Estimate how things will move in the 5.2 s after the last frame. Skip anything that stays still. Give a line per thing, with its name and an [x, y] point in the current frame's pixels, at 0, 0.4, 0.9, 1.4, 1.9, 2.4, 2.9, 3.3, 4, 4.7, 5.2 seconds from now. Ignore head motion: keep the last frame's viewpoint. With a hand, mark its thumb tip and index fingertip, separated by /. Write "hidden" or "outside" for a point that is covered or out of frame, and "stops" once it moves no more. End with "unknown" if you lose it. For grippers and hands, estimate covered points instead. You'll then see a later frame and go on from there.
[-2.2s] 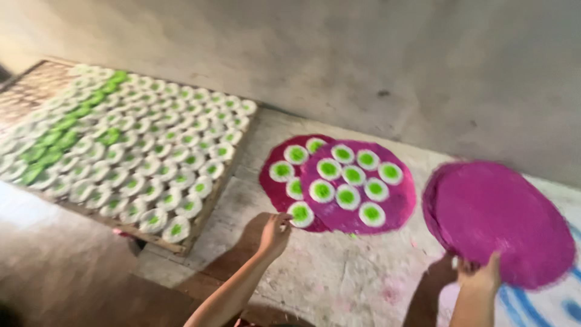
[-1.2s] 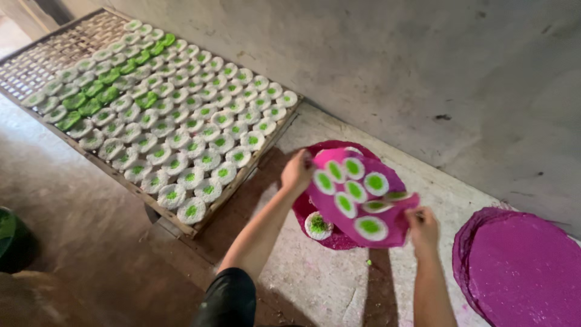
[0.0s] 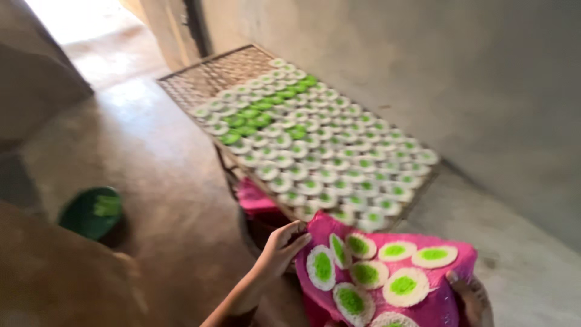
magenta round mat: [386, 272] [215, 188] [199, 94] [213, 65] stops
white cracker with green center: [360, 245] [202, 158] [196, 82] [221, 55] [227, 67] [224, 71] [230, 46] [232, 34] [266, 47] [258, 34] [258, 34]
white cracker with green center: [396, 251] [222, 146] [207, 68] [225, 51] [228, 53] [241, 61] [272, 51] [270, 43] stops
white cracker with green center: [434, 256] [247, 146] [221, 61] [230, 56] [229, 52] [229, 52] [229, 52] [229, 52] [229, 52] [229, 60] [266, 59]
white cracker with green center: [339, 250] [176, 164] [173, 77] [199, 47] stops
white cracker with green center: [368, 273] [200, 170] [189, 80] [208, 53] [207, 51] [207, 51] [207, 51] [207, 51] [212, 73] [206, 62] [209, 59]
white cracker with green center: [405, 286] [219, 167] [200, 71] [211, 55] stops
white cracker with green center: [320, 267] [160, 178] [159, 80] [181, 47] [179, 40] stops
white cracker with green center: [352, 302] [182, 190] [174, 84] [191, 51] [188, 45] stops
white cracker with green center: [392, 322] [210, 201] [192, 86] [195, 60] [193, 53] stops
left hand: [309, 236]/[305, 238] [158, 168]/[154, 173] [159, 83]/[158, 86] [185, 61]/[183, 60] [216, 69]/[219, 65] [225, 70]/[225, 68] [229, 45]/[229, 46] [234, 31]/[234, 31] [205, 83]/[219, 77] [209, 70]/[214, 68] [210, 66]/[215, 64]
right hand: [449, 274]/[445, 262] [278, 168]/[277, 164] [244, 84]/[244, 83] [244, 77]/[255, 74] [226, 69]/[230, 63] [248, 64]/[250, 68] [276, 56]/[282, 54] [272, 48]/[278, 45] [269, 46]/[271, 42] [225, 72]/[230, 68] [271, 67]/[274, 69]

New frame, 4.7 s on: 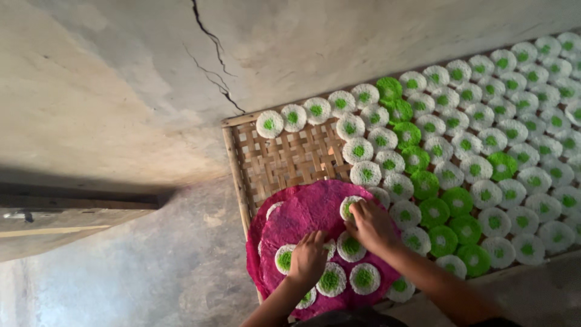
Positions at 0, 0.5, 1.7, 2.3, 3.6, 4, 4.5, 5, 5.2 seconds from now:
white cracker with green center: [352, 209] [332, 140] [247, 130] stops
white cracker with green center: [287, 259] [287, 259] [287, 259] [298, 259] [302, 135] stops
white cracker with green center: [325, 248] [331, 242] [358, 212] [326, 132] stops
white cracker with green center: [351, 246] [351, 246] [351, 246] [351, 246] [351, 246] [349, 246] [293, 153] [279, 144] [279, 144]
white cracker with green center: [330, 279] [330, 279] [330, 279] [330, 279] [330, 279] [331, 280] [333, 287] [234, 186] [255, 175]
left hand: [328, 245]/[325, 235] [330, 243]/[326, 231] [361, 235]/[355, 224] [293, 263]/[286, 250] [291, 279]/[297, 264] [329, 279]/[324, 266] [334, 275]/[329, 264] [246, 189]/[236, 186] [264, 190]/[245, 180]
right hand: [349, 222]/[353, 211] [342, 139]/[340, 135] [369, 216]/[361, 218] [332, 131]/[331, 116] [324, 202]/[318, 189] [357, 258]/[346, 245] [295, 149]/[292, 141] [262, 167]/[262, 170] [266, 171]/[265, 170]

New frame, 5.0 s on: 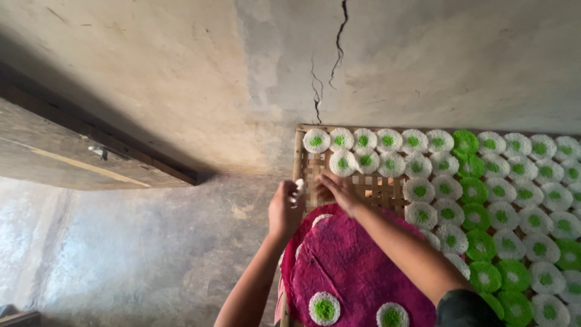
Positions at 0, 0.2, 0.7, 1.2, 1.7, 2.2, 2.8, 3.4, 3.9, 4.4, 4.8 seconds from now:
white cracker with green center: [324, 308] [324, 308] [324, 308] [324, 308] [324, 308] [324, 308] [328, 311] [330, 325] [327, 287] [353, 231] [356, 178]
white cracker with green center: [299, 186] [317, 182] [314, 161] [314, 156] [320, 159] [314, 159] stops
white cracker with green center: [391, 316] [391, 316] [391, 316] [391, 316] [391, 316] [391, 316] [385, 316] [407, 249] [385, 181] [390, 182] [390, 182]
left hand: [303, 192]/[295, 186] [320, 199]/[307, 183] [298, 201]/[291, 192] [329, 161]/[329, 146] [327, 152]/[329, 148] [328, 202]/[329, 188] [328, 307]/[325, 284] [325, 317]/[325, 302] [330, 277]/[324, 273] [364, 237]/[353, 220] [316, 259]/[311, 246]
right hand: [321, 177]/[318, 180] [321, 181]/[319, 180] [322, 161]/[324, 146] [349, 152]/[351, 148] [348, 149]/[350, 139] [384, 246]/[386, 234] outside/[385, 310] [413, 250]/[409, 247] [390, 182]/[394, 170] [359, 217]/[348, 223] [362, 178]/[364, 166]

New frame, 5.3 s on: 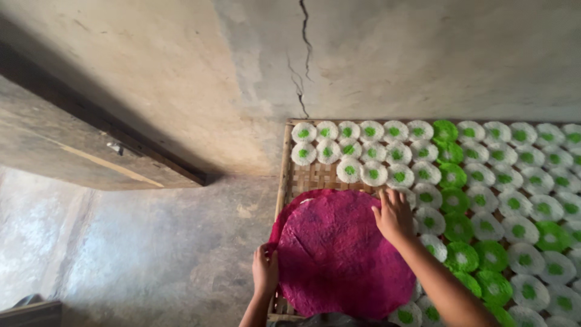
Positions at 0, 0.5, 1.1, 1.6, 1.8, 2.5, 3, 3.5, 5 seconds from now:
magenta round mat: [345, 255] [342, 255] [353, 243] [451, 237] [497, 234] stops
crimson round mat: [332, 253] [332, 253] [332, 253] [332, 253] [332, 253] [332, 253] [332, 253] [332, 253] [305, 235]
white cracker with green center: hidden hidden [296, 217] [296, 217] [296, 217] [298, 217] [304, 218] [305, 179] [300, 169]
white cracker with green center: hidden hidden hidden [329, 215] [332, 218] [323, 172] stops
white cracker with green center: hidden hidden hidden [353, 232] [353, 232] [353, 232] [353, 232] [353, 232] [339, 223]
white cracker with green center: hidden hidden [285, 243] [285, 243] [285, 243] [285, 243] [285, 243] [285, 243] [369, 191]
white cracker with green center: hidden hidden hidden [319, 246] [319, 246] [319, 246] [319, 246] [319, 246] [299, 224]
white cracker with green center: hidden hidden hidden [350, 266] [350, 266] [350, 266] [350, 266] [350, 266] [324, 253]
white cracker with green center: hidden hidden [291, 276] [291, 276] [291, 276] [291, 276] [291, 276] [291, 276] [268, 243]
white cracker with green center: hidden hidden hidden [321, 277] [321, 277] [321, 277] [321, 277] [321, 277] [294, 255]
white cracker with green center: hidden hidden hidden [347, 302] [347, 302] [347, 302] [347, 302] [347, 302] [311, 284]
left hand: [275, 250]/[268, 244] [269, 252]/[268, 250] [265, 264]/[258, 258] [326, 221]/[317, 205] [334, 224]/[328, 212] [295, 226]/[288, 213] [303, 219]/[296, 214] [278, 211]/[271, 203] [254, 226]/[259, 225]
right hand: [371, 204]/[377, 191] [378, 218]/[384, 206] [406, 209]/[410, 208] unknown

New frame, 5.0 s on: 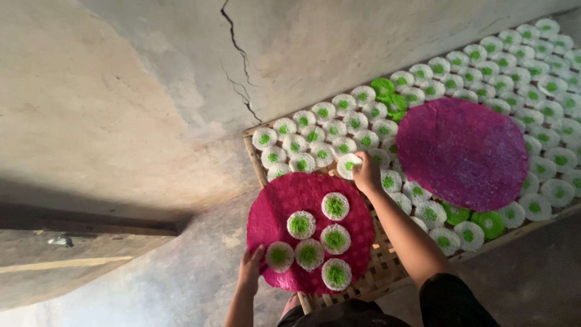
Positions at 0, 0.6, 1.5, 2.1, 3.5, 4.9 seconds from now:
crimson round mat: [310, 233] [317, 233] [298, 235] [297, 233] [286, 230] [285, 234]
white cracker with green center: [335, 206] [337, 207] [321, 211] [321, 212] [316, 209] [315, 218]
white cracker with green center: [300, 224] [304, 224] [286, 228] [342, 217] [364, 209] [364, 209]
white cracker with green center: [335, 239] [339, 238] [319, 244] [319, 247] [312, 245] [306, 254]
white cracker with green center: [280, 256] [307, 248] [360, 187] [355, 186] stops
white cracker with green center: [309, 254] [302, 255] [293, 257] [291, 257] [368, 243] [374, 236]
white cracker with green center: [336, 273] [338, 277] [317, 279] [314, 281] [318, 276] [393, 274]
left hand: [259, 246]/[263, 243] [277, 257]/[282, 253] [266, 245]/[269, 242] [262, 241]/[271, 234] [267, 261]/[268, 254] [272, 267]/[273, 261]
right hand: [355, 165]/[357, 154] [308, 247]/[306, 239] [362, 189]/[365, 176] [347, 220]/[347, 215] [375, 241]/[376, 233] [399, 267]/[404, 256]

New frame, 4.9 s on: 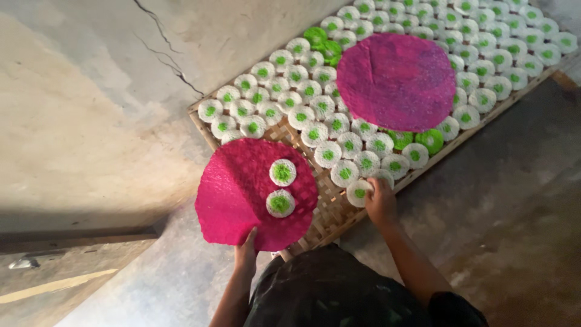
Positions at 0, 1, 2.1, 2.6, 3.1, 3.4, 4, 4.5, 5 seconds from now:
magenta round mat: [396, 82] [396, 82] [396, 82] [396, 82] [396, 82] [396, 82] [396, 82] [393, 74] [447, 50]
crimson round mat: [257, 193] [240, 204] [245, 217] [245, 220] [241, 223] [227, 217] [390, 150] [510, 165] outside
white cracker with green center: [282, 172] [267, 190] [265, 194] [269, 170] [259, 140] [246, 139] hidden hidden hidden
white cracker with green center: [280, 203] [269, 211] [262, 126] [262, 126] [262, 126] [262, 126] hidden hidden hidden
white cracker with green center: [360, 193] [341, 186] [341, 186] [341, 186] [341, 186] [341, 186] hidden hidden hidden
left hand: [253, 229]/[253, 224] [241, 238]/[252, 225] [245, 248]/[241, 242] [241, 250]/[236, 244] [233, 252]/[232, 247] [219, 237]/[216, 229] [398, 172]/[403, 155] [357, 89]/[335, 83] [444, 37]/[442, 35]
right hand: [366, 190]/[368, 179] [278, 206]/[277, 199] [265, 186]/[259, 181] [271, 163]/[272, 163] [265, 135]/[262, 125] [246, 158]/[245, 148] [442, 154]/[442, 144] [565, 160]/[562, 160] outside

